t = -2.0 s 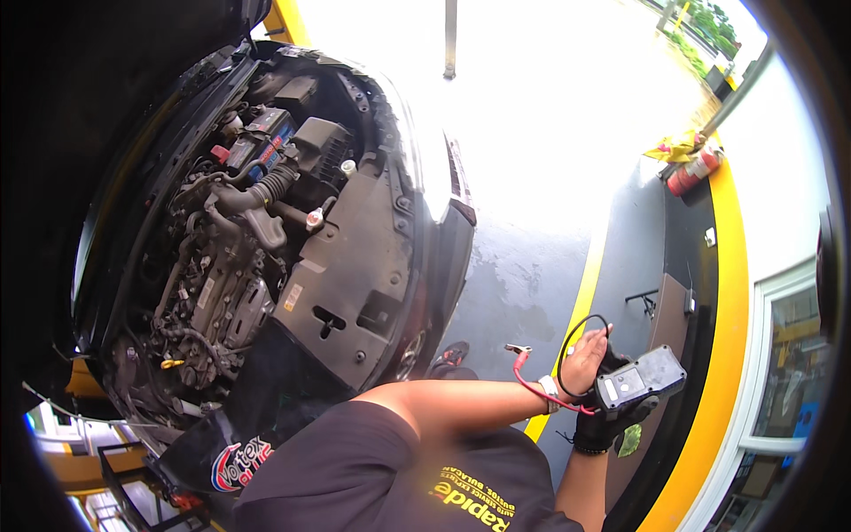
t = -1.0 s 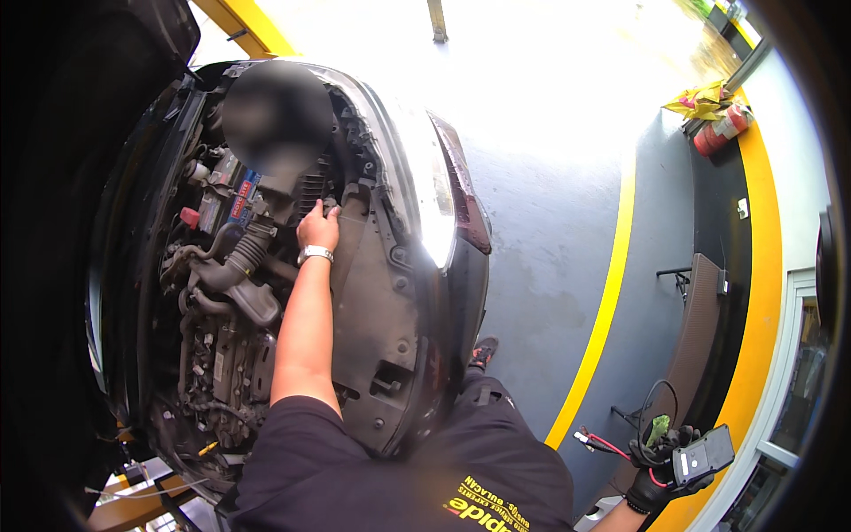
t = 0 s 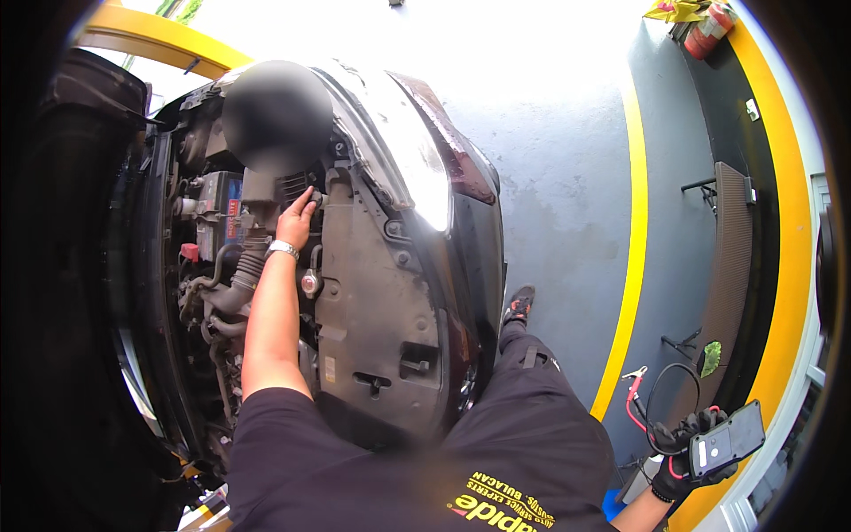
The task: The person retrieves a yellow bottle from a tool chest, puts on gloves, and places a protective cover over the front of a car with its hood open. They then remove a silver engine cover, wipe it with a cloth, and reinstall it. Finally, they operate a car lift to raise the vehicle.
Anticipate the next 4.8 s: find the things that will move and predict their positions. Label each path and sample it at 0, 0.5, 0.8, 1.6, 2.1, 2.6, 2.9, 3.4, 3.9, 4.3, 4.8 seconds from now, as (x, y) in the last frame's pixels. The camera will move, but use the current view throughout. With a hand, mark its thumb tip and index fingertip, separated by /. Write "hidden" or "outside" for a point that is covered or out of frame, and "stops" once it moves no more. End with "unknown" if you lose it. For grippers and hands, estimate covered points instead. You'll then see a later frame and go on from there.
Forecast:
battery tester with red and black leads: (727, 439) (722, 442) (721, 429) (716, 396) (719, 395) (696, 489) outside outside hidden outside outside
black work glove: hidden hidden hidden hidden hidden (691, 469) (659, 519) outside outside outside outside
left hand: (312, 204)/(309, 188) (317, 200)/(310, 185) (313, 198)/(301, 185) (318, 195)/(318, 188) (310, 180)/(305, 183) (666, 409)/(675, 401) (644, 510)/(654, 506) outside outside outside outside
right hand: (731, 462)/(723, 409) (726, 471)/(720, 414) (728, 457)/(719, 401) (730, 428)/(704, 367) (734, 432)/(707, 368) (690, 511)/(712, 476) outside outside unknown

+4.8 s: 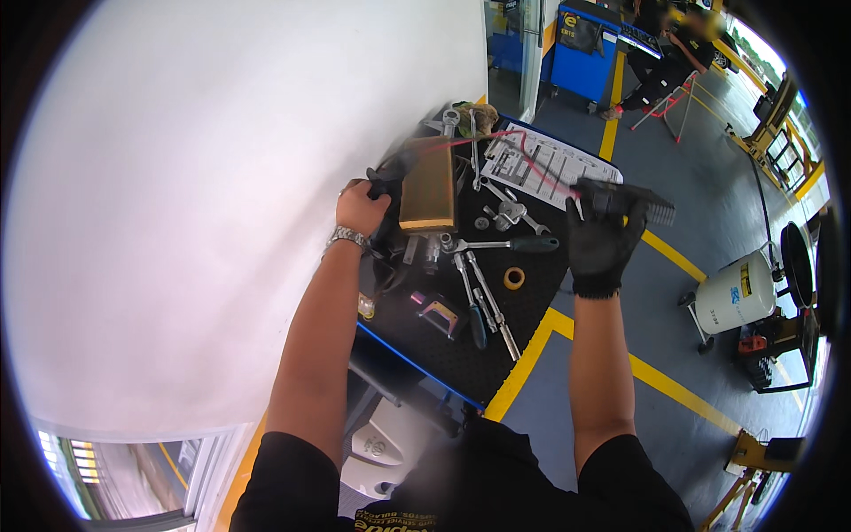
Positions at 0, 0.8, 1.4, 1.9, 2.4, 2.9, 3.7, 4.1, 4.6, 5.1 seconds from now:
battery tester with red and black leads: (622, 202) (379, 159) (361, 203) stops
black work glove: (386, 180) (311, 311) (313, 429) (366, 458) (337, 485) (338, 498) (366, 492) (333, 477) hidden hidden
left hand: (383, 198)/(372, 195) (308, 322)/(309, 311) (330, 448)/(323, 427) (365, 479)/(366, 469) (334, 496)/(331, 486) (342, 508)/(344, 501) (363, 497)/(373, 484) (335, 475)/(338, 456) (349, 459)/(352, 441) (290, 486)/(290, 463)
right hand: (647, 207)/(614, 179) (406, 161)/(377, 120) (366, 375)/(352, 351) (384, 451)/(379, 443) (358, 496)/(359, 488) (362, 525)/(355, 515) (374, 528)/(372, 520) (348, 518)/(345, 507) (343, 519)/(344, 511) (350, 524)/(343, 505)

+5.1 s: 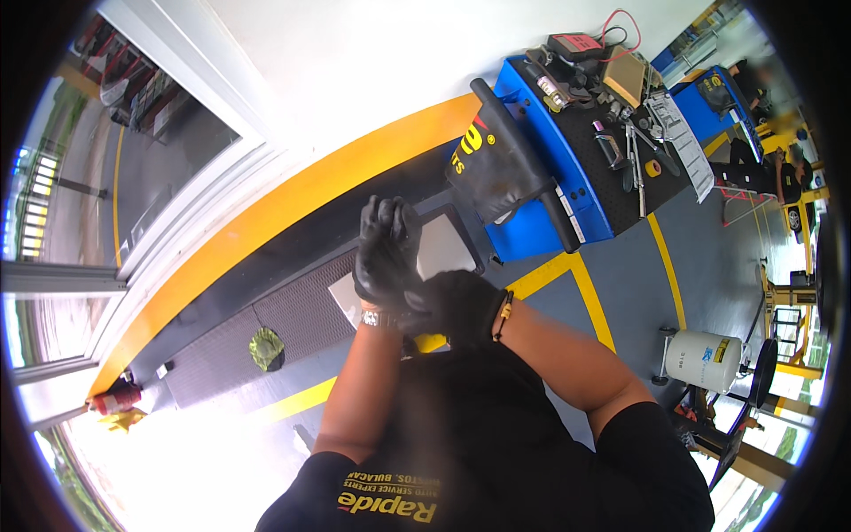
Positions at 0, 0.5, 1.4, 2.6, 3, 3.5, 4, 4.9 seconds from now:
green cleaning cloth: (267, 348) (267, 348) (267, 348) (263, 339) (318, 287) (335, 268) (382, 293) (403, 295)
left hand: (357, 229)/(379, 195) (381, 199)/(374, 184) (467, 296)/(451, 276) (274, 343)/(262, 352) (326, 310)/(317, 305) (369, 281)/(353, 272) (395, 313)/(386, 301) (413, 310)/(409, 304)
right hand: (409, 317)/(408, 288) (426, 285)/(435, 282) (469, 307)/(472, 301) (483, 237)/(483, 237) (482, 234)/(485, 234) (483, 236)/(485, 237) (477, 236)/(480, 239) (477, 239)/(477, 241)

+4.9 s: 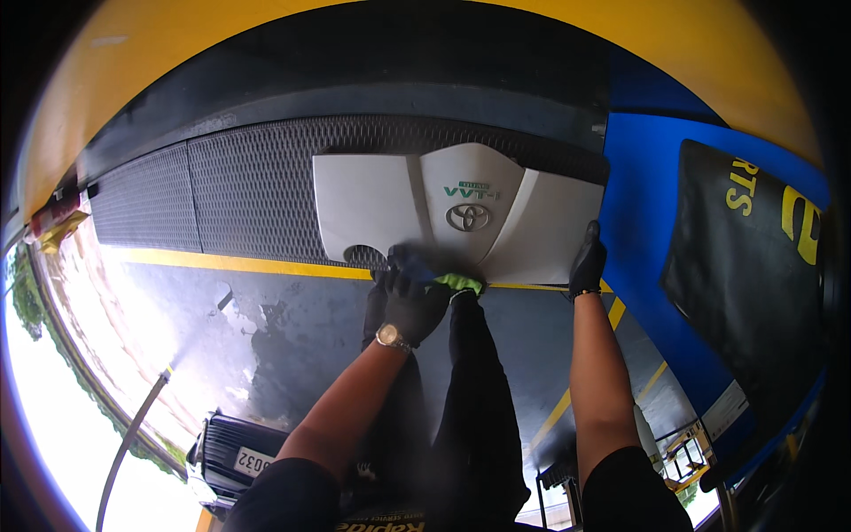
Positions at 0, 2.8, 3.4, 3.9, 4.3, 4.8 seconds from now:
silver Toyota engine cover: (460, 215) (460, 215) (480, 198) (496, 208) (510, 323) (530, 459)
green cleaning cloth: (445, 275) (684, 243) (496, 263) (469, 300) outside outside
left hand: (442, 284)/(442, 274) (458, 181)/(459, 141) (454, 178)/(456, 138) (476, 168)/(439, 167) (538, 306)/(486, 273) (573, 444)/(540, 407)
right hand: (590, 223)/(582, 220) (540, 205)/(578, 185) (438, 272)/(464, 245) (433, 277)/(455, 274) (612, 372)/(601, 351) (451, 507)/(467, 496)

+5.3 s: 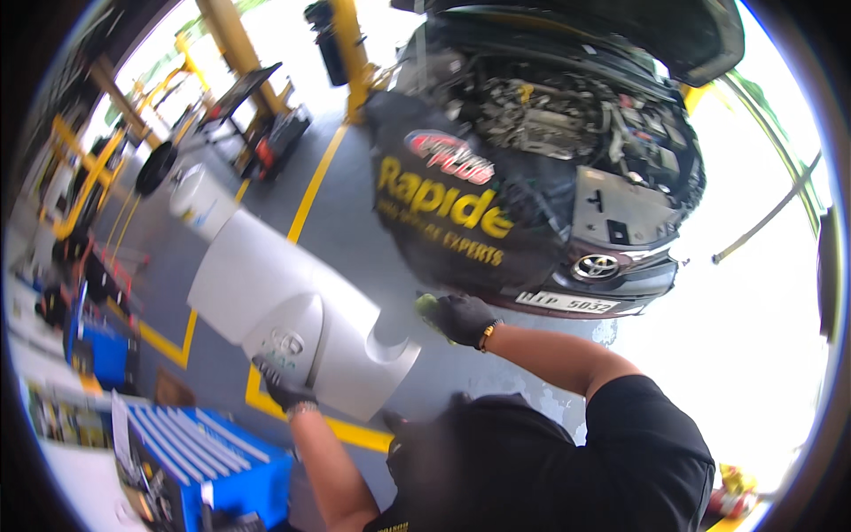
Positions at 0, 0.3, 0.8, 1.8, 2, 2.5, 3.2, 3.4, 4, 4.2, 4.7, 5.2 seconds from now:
silver Toyota engine cover: (300, 317) (342, 232) (326, 112) (417, 102) (412, 97) (416, 95) (519, 92) (531, 109) (534, 119) (541, 104) (534, 113) (535, 118)
green cleaning cloth: (429, 307) (427, 301) (573, 219) (543, 123) (568, 135) (580, 129) (559, 174) (571, 192) (577, 158) (586, 136) (590, 146) (586, 148)
left hand: (260, 358)/(270, 342) (281, 272)/(289, 263) (271, 118)/(270, 119) (384, 72)/(373, 77) (375, 68)/(367, 72) (375, 64)/(369, 69) (522, 45)/(505, 45) (541, 64)/(522, 65) (534, 76)/(530, 70) (501, 73)/(493, 60) (484, 99)/(469, 97) (530, 96)/(525, 79)
right hand: (426, 320)/(427, 313) (425, 307)/(431, 297) (569, 219)/(572, 213) (541, 134)/(540, 121) (548, 138)/(544, 129) (584, 135)/(584, 122) (564, 162)/(559, 159) (575, 179)/(572, 177) (581, 148)/(590, 147) (589, 127)/(607, 118) (587, 125)/(606, 122) (589, 131)/(590, 126)

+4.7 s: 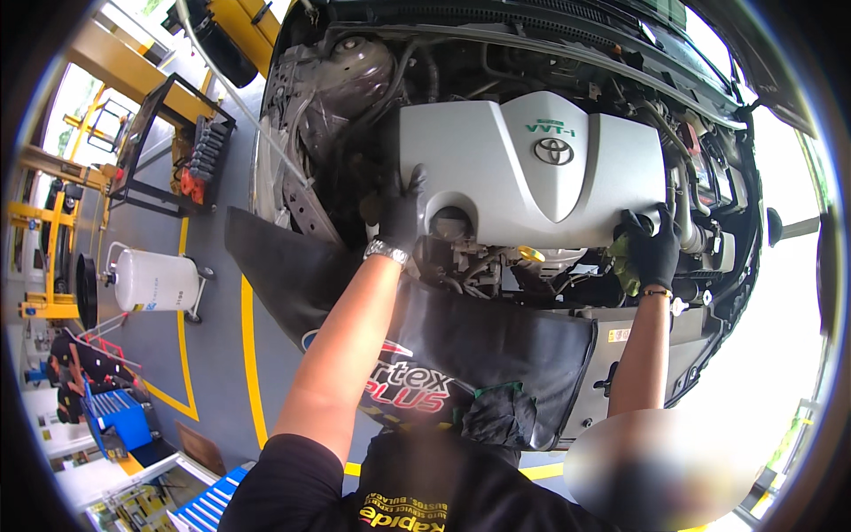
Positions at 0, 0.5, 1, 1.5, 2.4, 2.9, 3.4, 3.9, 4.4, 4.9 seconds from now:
green cleaning cloth: (625, 259) (617, 260) (632, 255) (613, 226) (566, 155) (566, 192) (630, 238) (453, 466) (503, 404) (516, 399)
dark rag with green trim: (500, 412) (500, 412) (500, 412) (500, 412) (500, 412) (500, 412) (500, 412) (500, 412) (494, 386) (495, 391)
left hand: (431, 171)/(402, 158) (528, 164)/(520, 120) (545, 171)/(544, 126) (564, 199)/(572, 160) (436, 271)/(430, 242) (365, 402)/(359, 384) (372, 435)/(368, 422) (447, 468)/(453, 449) (501, 414)/(478, 380) (513, 398)/(489, 374)
right hand: (629, 216)/(661, 207) (628, 225)/(631, 208) (662, 216)/(672, 203) (586, 205)/(605, 176) (515, 188)/(508, 159) (542, 227)/(527, 207) (601, 203)/(603, 194) (475, 489)/(470, 470) (654, 390)/(666, 373) (663, 367)/(676, 343)

